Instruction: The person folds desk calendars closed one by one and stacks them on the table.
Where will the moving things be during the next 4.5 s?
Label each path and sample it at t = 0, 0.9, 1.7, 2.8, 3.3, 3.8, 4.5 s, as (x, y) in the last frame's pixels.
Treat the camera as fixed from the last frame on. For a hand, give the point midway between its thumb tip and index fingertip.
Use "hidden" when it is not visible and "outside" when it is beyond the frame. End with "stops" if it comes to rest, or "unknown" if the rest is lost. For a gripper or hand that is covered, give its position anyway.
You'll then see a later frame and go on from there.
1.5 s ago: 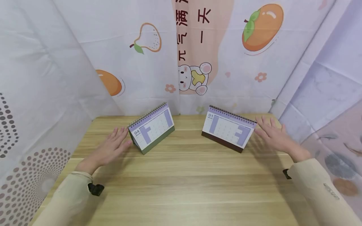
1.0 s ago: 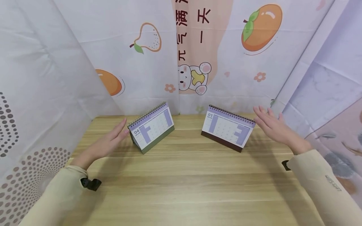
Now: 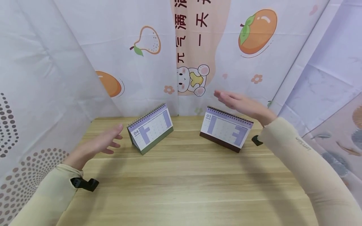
left hand: (119, 127) (123, 134) (123, 133) (128, 128) stops
right hand: (217, 93) (174, 104) (163, 102) (159, 105) stops

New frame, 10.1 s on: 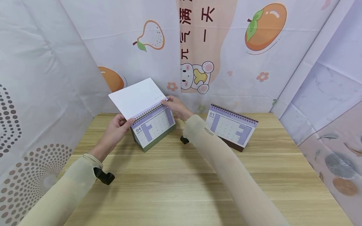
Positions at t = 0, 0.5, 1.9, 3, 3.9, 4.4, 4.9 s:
right hand: (160, 101) (160, 100) (160, 101) (161, 100) (164, 94) (166, 93) (168, 92)

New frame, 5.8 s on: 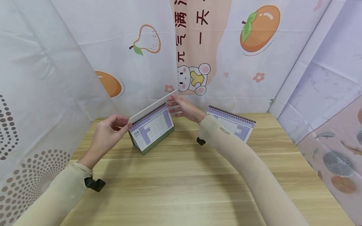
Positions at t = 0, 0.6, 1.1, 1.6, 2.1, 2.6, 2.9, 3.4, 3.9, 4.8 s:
left hand: (126, 125) (127, 130) (128, 135) (132, 141) (135, 143) (136, 145) stops
right hand: (168, 97) (171, 97) (171, 101) (171, 106) (171, 109) (170, 110) (170, 111) (170, 113) (169, 113) (167, 115)

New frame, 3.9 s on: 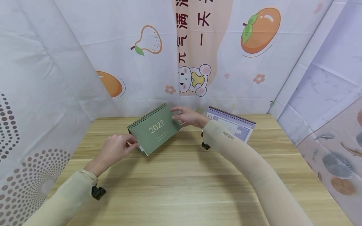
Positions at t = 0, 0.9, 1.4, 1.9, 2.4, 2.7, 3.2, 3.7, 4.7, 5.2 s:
left hand: (134, 147) (135, 146) (134, 146) (134, 145) (136, 145) (137, 150) (139, 153) stops
right hand: (169, 114) (168, 115) (168, 115) (167, 115) (167, 118) (166, 121) (165, 124) (167, 129) (170, 132) (172, 135)

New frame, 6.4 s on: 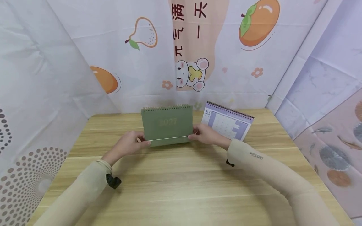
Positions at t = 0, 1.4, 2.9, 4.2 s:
green desk calendar: (167, 126) (170, 126) (147, 132) (146, 134)
left hand: (145, 146) (149, 136) (125, 129) (127, 134)
right hand: (188, 138) (191, 129) (164, 131) (158, 137)

